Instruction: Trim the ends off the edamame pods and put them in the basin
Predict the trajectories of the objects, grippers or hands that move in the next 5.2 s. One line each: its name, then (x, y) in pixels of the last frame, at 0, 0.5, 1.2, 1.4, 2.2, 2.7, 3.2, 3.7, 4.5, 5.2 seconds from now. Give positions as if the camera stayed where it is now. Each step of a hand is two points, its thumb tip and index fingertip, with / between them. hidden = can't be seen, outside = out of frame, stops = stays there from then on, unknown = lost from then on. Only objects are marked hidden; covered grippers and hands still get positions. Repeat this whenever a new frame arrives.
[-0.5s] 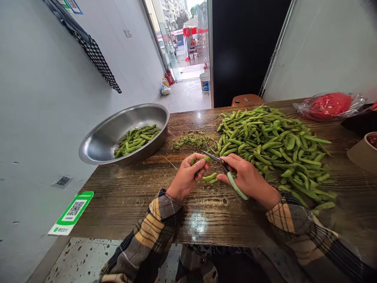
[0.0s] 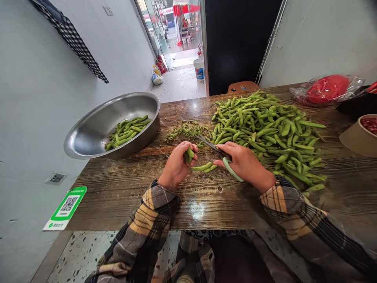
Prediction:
handful of green edamame pods: (189, 156) (200, 163) (190, 151) (190, 149) (192, 156) (192, 156) (182, 146) (191, 151) (200, 161) (190, 151)
green edamame pod: (211, 168) (211, 168) (211, 168) (211, 168) (211, 168) (211, 168) (211, 168) (211, 168) (206, 161) hidden
left hand: (193, 145)/(192, 149) (209, 171)/(207, 168) (201, 154)/(197, 155) (198, 150)/(196, 152) (205, 158)/(205, 158) (203, 155)/(202, 158) (187, 145)/(183, 142) (198, 150)/(193, 150) (208, 166)/(202, 166) (202, 153)/(199, 155)
right hand: (215, 162)/(214, 149) (216, 159)/(216, 146) (217, 159)/(215, 147) (216, 162)/(214, 148) (212, 172)/(209, 153) (214, 169)/(211, 157) (214, 165)/(213, 150) (211, 164)/(212, 152) (216, 158)/(216, 147) (212, 167)/(211, 152)

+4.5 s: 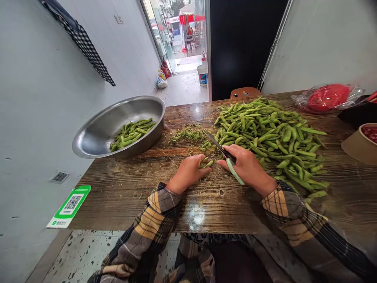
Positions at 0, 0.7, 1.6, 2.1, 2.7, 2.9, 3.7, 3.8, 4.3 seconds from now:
scissors with mint green handles: (226, 156) (222, 161) stops
handful of green edamame pods: (202, 164) (193, 154) (194, 153) (187, 154) (192, 151) stops
left hand: (211, 169)/(205, 168) (205, 156)/(202, 158) (205, 155)/(202, 156) (199, 153)/(196, 152) (201, 153)/(198, 152) (200, 152)/(198, 152) (203, 154)/(199, 155) stops
right hand: (218, 161)/(219, 151) (215, 170)/(213, 155) (215, 169)/(214, 158) (214, 170)/(213, 154) (216, 165)/(216, 153) (215, 167)/(215, 152) (214, 172)/(212, 156) (213, 172)/(212, 155) (215, 169)/(213, 156)

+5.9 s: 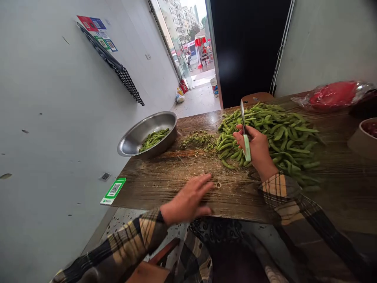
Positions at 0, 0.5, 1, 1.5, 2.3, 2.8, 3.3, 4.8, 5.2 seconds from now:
scissors with mint green handles: (245, 135) (247, 131) (246, 128) (243, 127) (249, 132) (249, 131) (245, 133) (231, 146) (225, 147)
left hand: (211, 212)/(215, 183) (208, 153)/(208, 144) unknown
right hand: (235, 133)/(236, 128) (237, 131)/(239, 126) (236, 127)/(237, 122) (235, 127)/(237, 119) (239, 131)/(240, 124) (238, 132)/(239, 125) (236, 134)/(237, 126) (230, 149)/(229, 137) (224, 150)/(222, 137)

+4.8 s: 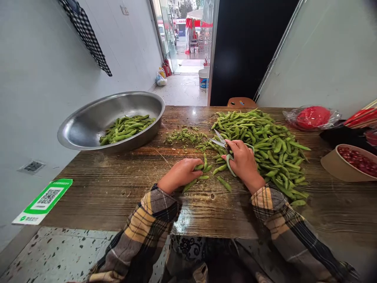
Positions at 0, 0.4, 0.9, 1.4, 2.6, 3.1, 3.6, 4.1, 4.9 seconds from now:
scissors with mint green handles: (227, 151) (222, 152) (229, 145) (223, 154) (216, 165) (219, 164) (216, 167) (217, 165) (217, 164)
small bunch of green edamame pods: (200, 167) (200, 161) (195, 154) (198, 153) (196, 156) (196, 155) (194, 161) stops
left hand: (201, 171)/(201, 170) (199, 167)/(208, 160) (203, 157)/(200, 161) (207, 157)/(208, 156) (206, 159)/(202, 167) (203, 160)/(199, 167) (203, 161)/(204, 161) (206, 163)/(206, 158) (206, 162)/(207, 159)
right hand: (225, 154)/(226, 140) (220, 156)/(220, 141) (226, 149)/(229, 134) (218, 160)/(218, 144) (208, 174)/(208, 157) (211, 171)/(211, 159) (211, 176)/(209, 159) (212, 173)/(210, 159) (212, 172)/(210, 159)

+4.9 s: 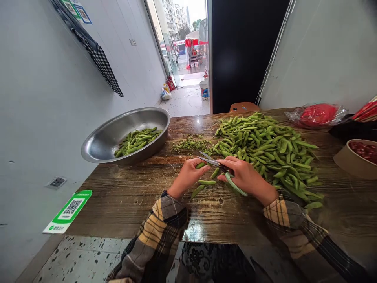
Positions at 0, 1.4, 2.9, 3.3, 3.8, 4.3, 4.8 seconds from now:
small bunch of green edamame pods: (201, 165) (205, 155) (203, 165) (201, 164) (204, 171) (190, 161) (195, 163)
left hand: (212, 167)/(213, 164) (204, 157)/(204, 159) (212, 164)/(211, 171) (211, 167)/(213, 167) (215, 172)/(215, 175) (191, 152)/(191, 154) (191, 156)/(192, 156)

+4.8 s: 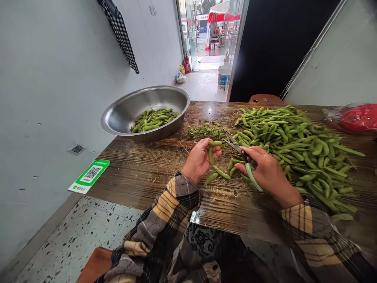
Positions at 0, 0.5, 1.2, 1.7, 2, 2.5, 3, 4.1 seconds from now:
scissors with mint green handles: (244, 157) (230, 164) (254, 150) (252, 158) (243, 158) (240, 159) (244, 158) (246, 156)
small bunch of green edamame pods: (213, 149) (220, 152) (214, 148) (225, 151) (219, 150) (219, 151) (220, 155) (220, 147)
left hand: (208, 141)/(211, 141) (217, 143)/(218, 143) (220, 141)/(220, 145) (236, 154)/(232, 157) (230, 148)/(230, 148) (231, 152)/(232, 150) (227, 147)/(228, 150) (226, 150)/(225, 148)
right hand: (237, 165)/(238, 149) (223, 167)/(223, 156) (242, 153)/(243, 146) (239, 157)/(238, 147) (235, 167)/(235, 149) (231, 170)/(233, 149) (236, 163)/(235, 149) (236, 164)/(236, 147)

